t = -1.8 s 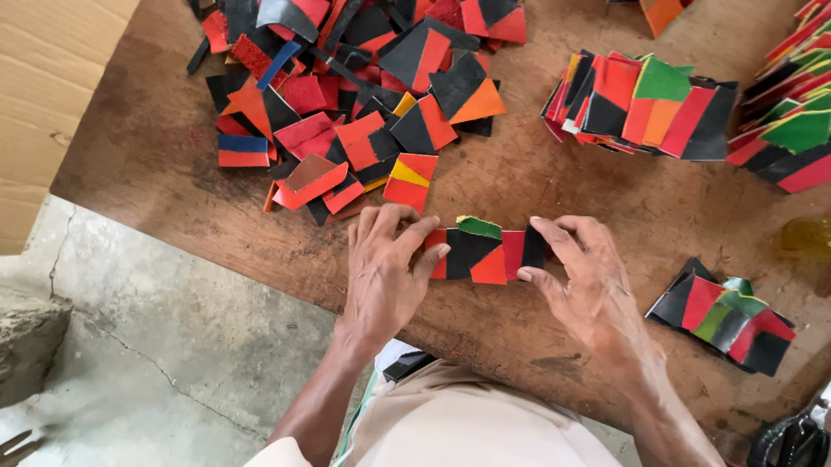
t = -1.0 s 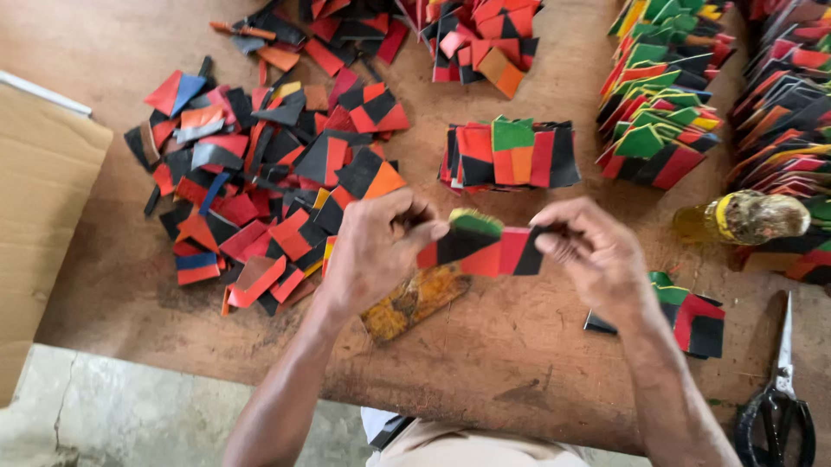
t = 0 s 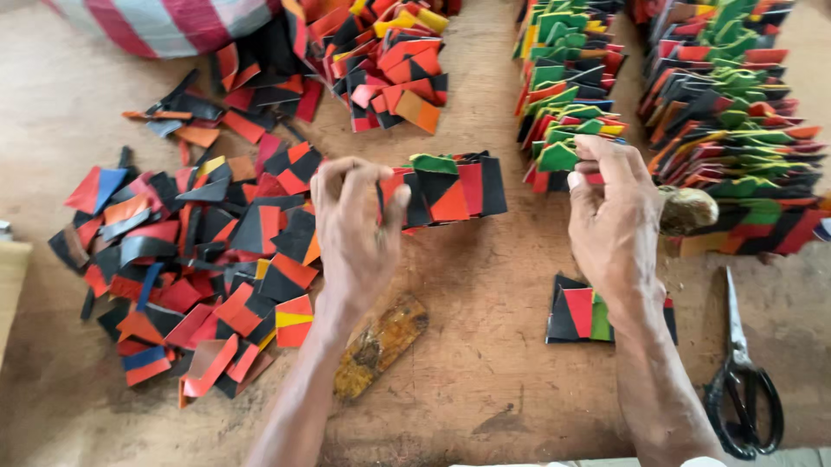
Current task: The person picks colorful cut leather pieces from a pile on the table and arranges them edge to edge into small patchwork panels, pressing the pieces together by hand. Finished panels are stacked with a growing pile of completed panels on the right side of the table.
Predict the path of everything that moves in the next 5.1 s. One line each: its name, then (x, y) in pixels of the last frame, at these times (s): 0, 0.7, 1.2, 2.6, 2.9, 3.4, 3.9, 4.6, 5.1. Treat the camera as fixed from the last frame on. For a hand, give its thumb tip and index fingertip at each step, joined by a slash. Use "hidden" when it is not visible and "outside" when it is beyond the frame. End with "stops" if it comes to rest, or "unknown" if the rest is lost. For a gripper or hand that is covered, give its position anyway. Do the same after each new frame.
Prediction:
black and crimson patchwork panel with green pentagon: (556, 166) (558, 172) (583, 196) (400, 346) (404, 346) (404, 346) (398, 351) stops
left hand: (406, 193)/(391, 173) (454, 315)/(456, 292) (391, 386)/(366, 320) (415, 374)/(398, 337) (420, 371)/(401, 334) (418, 367)/(400, 331) (364, 412)/(315, 351) (339, 411)/(317, 375) (320, 407)/(297, 374)
right hand: (574, 174)/(579, 135) (557, 212)/(573, 172) (591, 225)/(591, 210) (452, 312)/(440, 298) (452, 310)/(438, 297) (438, 318)/(427, 305) (393, 380)/(368, 351) (367, 400)/(334, 363) (356, 403)/(323, 365)

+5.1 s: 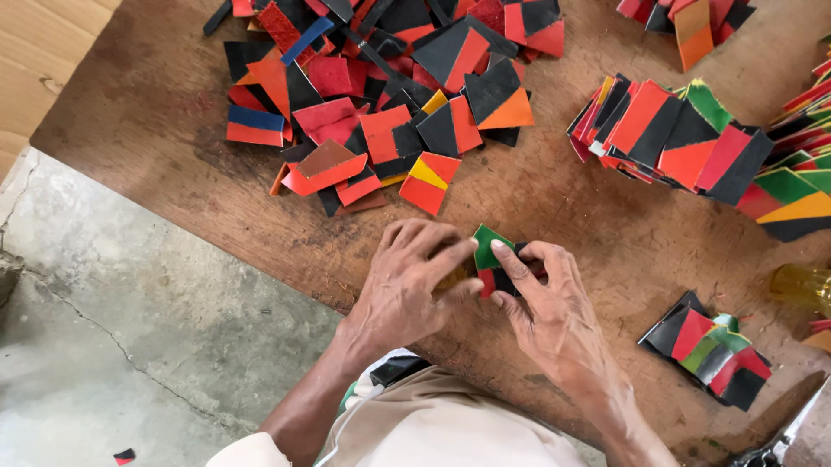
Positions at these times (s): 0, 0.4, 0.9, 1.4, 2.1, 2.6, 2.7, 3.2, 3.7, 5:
black and crimson patchwork panel with green pentagon: (504, 263) (501, 262) (504, 259) (507, 259) (511, 259) (508, 260) (507, 260) (506, 263) (515, 268) (521, 269)
black leather piece with orange triangle: (499, 97) (499, 97) (499, 97) (499, 97) (417, 87) (354, 92) stops
black leather piece with yellow edge: hidden hidden hidden (449, 120) (449, 120) (449, 120) (449, 120) (454, 129) (475, 254) (481, 275)
black leather piece with orange edge: (449, 128) (449, 128) (456, 135) hidden hidden (424, 81) (423, 67) stops
left hand: (474, 285)/(473, 240) (446, 145)/(430, 88) (454, 156)/(445, 102) (395, 65)/(380, 29) (399, 73)/(387, 67) (432, 130)/(434, 103) (421, 119)/(425, 77) (444, 122)/(442, 99) (474, 283)/(479, 217) (461, 295)/(503, 255)
right hand: (497, 300)/(494, 245) (495, 296)/(498, 241) (496, 295)/(500, 239) (500, 292)/(504, 235) (504, 294)/(508, 238) (501, 296)/(505, 242) (500, 295)/(504, 238) (502, 297)/(505, 242) (507, 303)/(508, 245) (514, 305)/(516, 248)

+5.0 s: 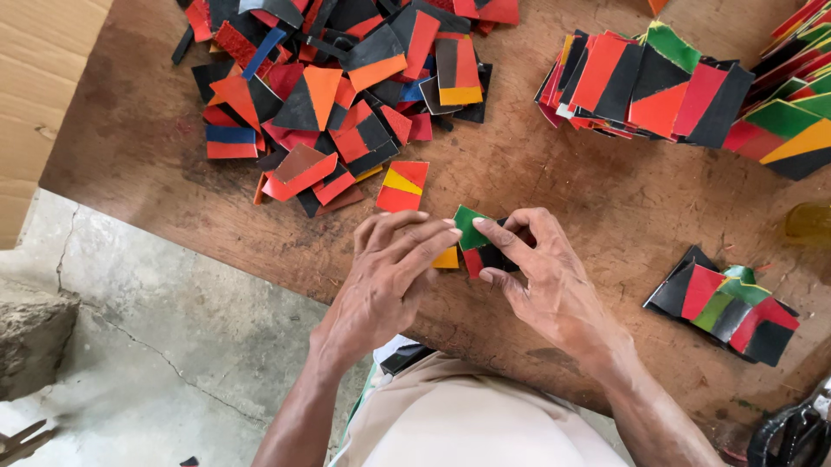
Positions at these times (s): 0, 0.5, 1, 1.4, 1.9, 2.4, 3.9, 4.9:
black leather piece with yellow edge: (443, 254) (440, 257) (437, 259) (438, 263) (436, 250) (436, 247) hidden (303, 108)
black leather piece with red-orange corner: hidden hidden hidden hidden hidden hidden (331, 124) (434, 221)
left hand: (428, 276)/(457, 231) (443, 284)/(447, 235) (428, 289)/(444, 257) (427, 291)/(439, 241) (439, 280)/(415, 214) (442, 286)/(418, 210) (350, 95)/(345, 82) (433, 268)/(429, 171)
right hand: (484, 280)/(477, 223) (483, 280)/(476, 223) (481, 277)/(473, 222) (478, 277)/(471, 222) (478, 267)/(460, 225) (477, 262)/(459, 220) (478, 264)/(462, 220) (482, 268)/(466, 225)

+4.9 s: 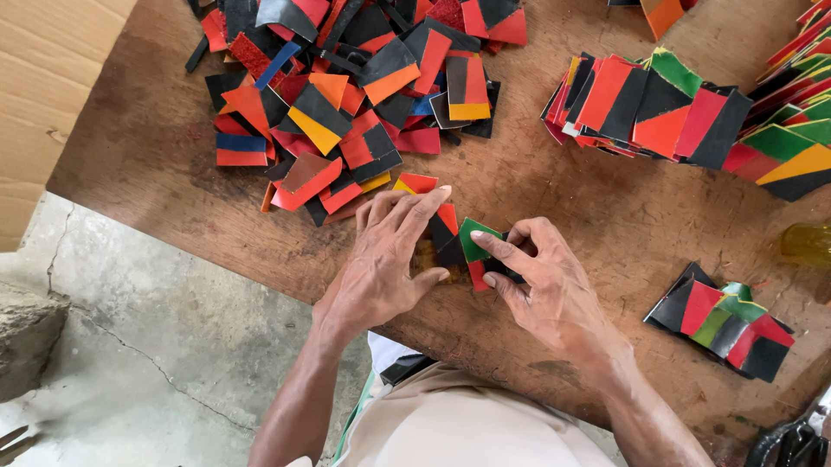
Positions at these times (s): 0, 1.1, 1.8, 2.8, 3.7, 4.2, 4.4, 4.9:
black and crimson patchwork panel with green pentagon: (491, 256) (489, 253) (489, 253) (505, 260) (505, 260) (503, 260) (503, 260) (553, 254)
black leather piece with red-orange corner: (445, 233) (451, 257) (452, 260) (452, 260) (452, 260) (457, 265) (458, 265) (497, 255)
left hand: (444, 280)/(444, 185) (454, 300)/(449, 252) (402, 251)/(394, 226) (406, 235)/(407, 217) (410, 237)/(410, 216) (460, 253)/(459, 227) (468, 248)/(460, 233) (530, 226)/(517, 221)
right hand: (491, 281)/(477, 239) (488, 277)/(473, 235) (488, 276)/(475, 234) (567, 273)/(570, 233) (556, 270)/(559, 227) (532, 273)/(539, 227) (534, 271)/(543, 236) (614, 251)/(620, 233)

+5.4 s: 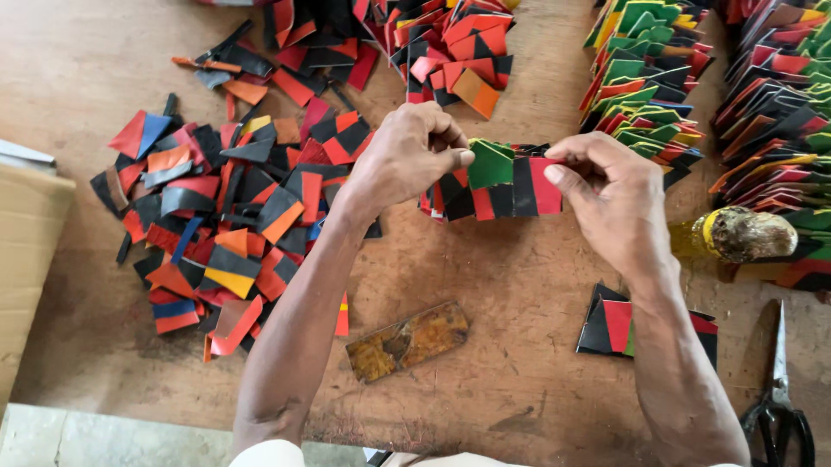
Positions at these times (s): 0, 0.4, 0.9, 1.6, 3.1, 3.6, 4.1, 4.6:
green, red, yellow and black patchwork panel: (613, 184) (613, 184) (614, 188) (435, 345) (431, 330) (427, 330) (415, 337) (415, 337)
red leather piece with yellow stripe: (341, 314) (341, 314) (341, 314) (341, 314) (341, 314) (341, 314) (341, 314) (318, 318)
left hand: (468, 156)/(462, 147) (479, 148)/(470, 122) (525, 280)/(537, 272) (414, 350)/(392, 343) (426, 364)/(414, 333) (425, 363)/(411, 330) (370, 395)/(332, 336) (294, 350)/(266, 334)
right hand: (550, 171)/(554, 154) (622, 183)/(630, 150) (633, 212)/(647, 175) (434, 332)/(419, 313) (477, 319)/(464, 303) (455, 333)/(444, 314) (403, 368)/(384, 340) (383, 377)/(360, 344)

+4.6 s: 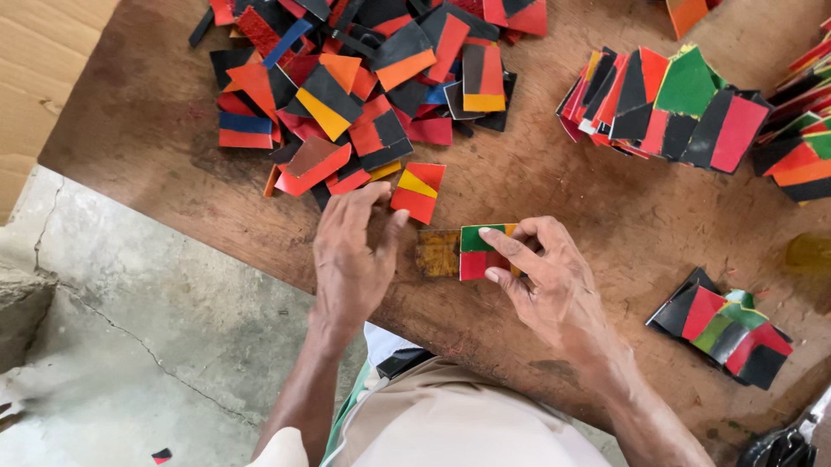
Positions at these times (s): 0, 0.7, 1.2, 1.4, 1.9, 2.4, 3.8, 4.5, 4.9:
red leather piece with yellow stripe: (418, 192) (436, 195) stops
crimson leather piece with blue edge: hidden hidden hidden hidden hidden hidden (451, 178) (441, 256) (445, 250)
crimson and black leather piece: hidden hidden hidden hidden (419, 154) (440, 152) stops
left hand: (406, 212)/(386, 182) (413, 161)/(410, 120) (380, 137)/(357, 66) (371, 101)/(369, 82) (423, 193)/(411, 148) (443, 136)/(410, 70) (432, 181)/(423, 148) (438, 251)/(456, 208) (446, 285)/(440, 222)

